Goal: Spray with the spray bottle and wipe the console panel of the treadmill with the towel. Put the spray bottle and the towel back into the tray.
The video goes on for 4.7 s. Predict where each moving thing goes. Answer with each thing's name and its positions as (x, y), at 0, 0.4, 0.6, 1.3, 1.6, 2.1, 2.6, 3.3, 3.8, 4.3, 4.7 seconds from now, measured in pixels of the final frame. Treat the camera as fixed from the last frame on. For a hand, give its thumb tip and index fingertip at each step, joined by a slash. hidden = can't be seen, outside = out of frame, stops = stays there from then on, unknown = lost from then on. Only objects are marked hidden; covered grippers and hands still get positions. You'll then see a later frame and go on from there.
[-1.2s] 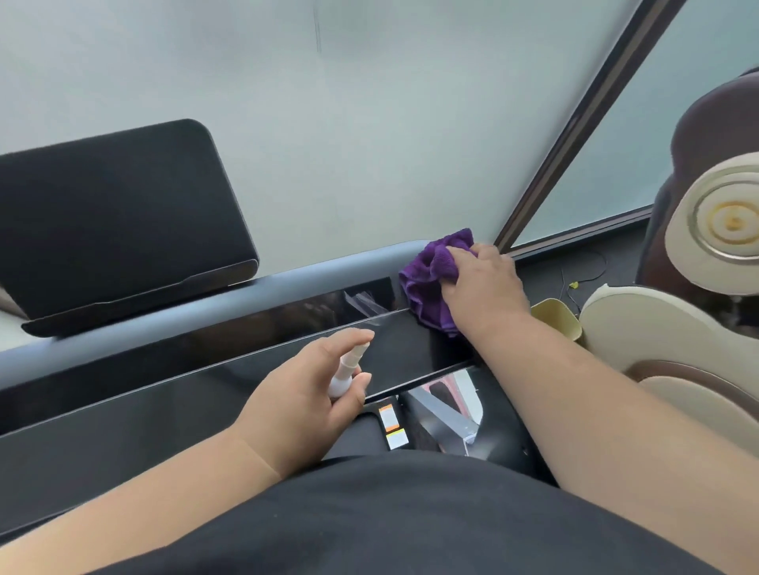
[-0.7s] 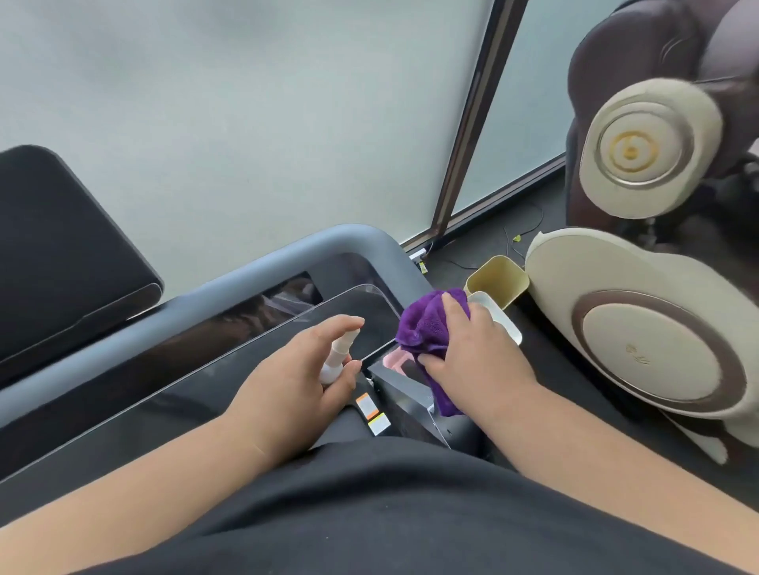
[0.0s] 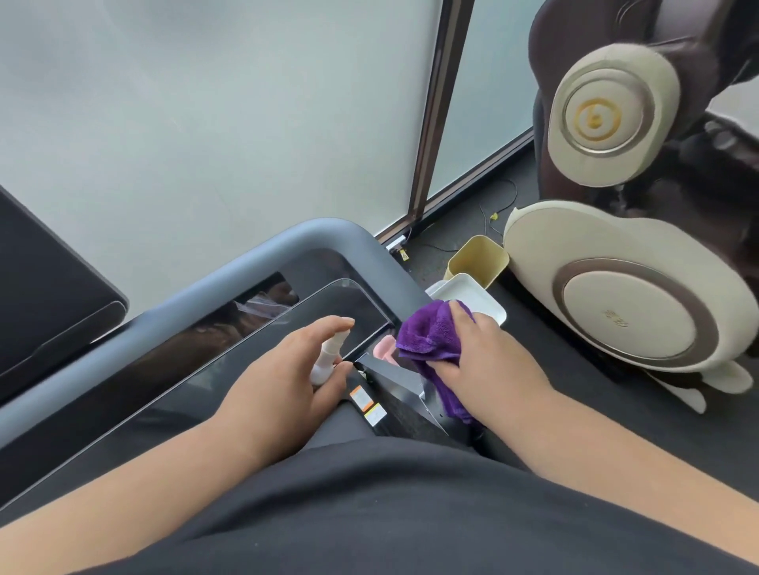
small white and blue spray bottle: (324, 364) (332, 369) (332, 390) (422, 524) outside outside outside outside outside outside outside
purple towel: (429, 341) (380, 290) (420, 326) outside outside hidden hidden outside outside outside outside
left hand: (345, 371)/(344, 324) (352, 382)/(357, 333) (348, 410)/(361, 363) outside outside unknown
right hand: (426, 353)/(449, 298) (390, 281)/(404, 243) (435, 327)/(439, 292) outside outside unknown

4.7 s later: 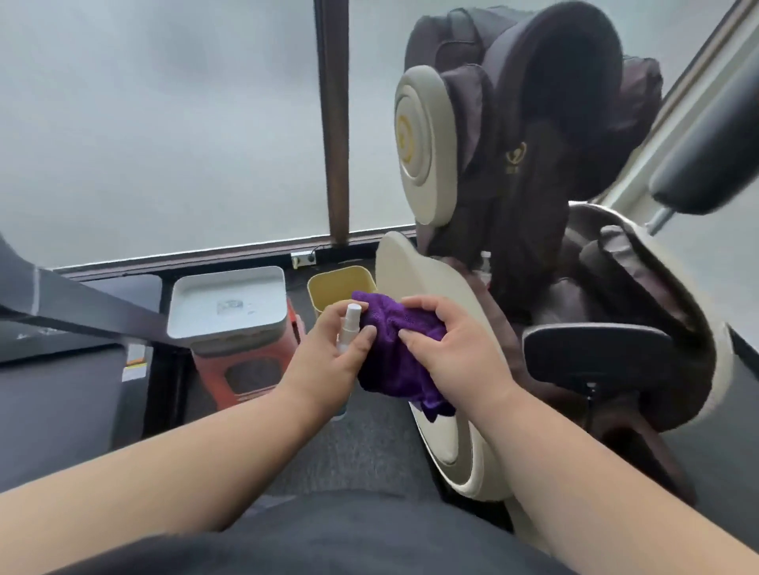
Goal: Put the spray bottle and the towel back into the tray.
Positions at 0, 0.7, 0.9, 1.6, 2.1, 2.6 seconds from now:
small white and blue spray bottle: (347, 344) (210, 259) (200, 262) (215, 296) stops
purple towel: (397, 352) (226, 227) (233, 233) (253, 240) (324, 237) (335, 244)
left hand: (375, 328)/(373, 307) (199, 236)/(205, 237) (188, 244)/(195, 241) (213, 270)/(190, 260) (316, 232)/(301, 224) (320, 253)/(312, 238)
right hand: (401, 335)/(400, 306) (227, 217)/(219, 196) (234, 226)/(227, 208) (255, 235)/(250, 221) (336, 229)/(339, 216) (354, 245)/(350, 237)

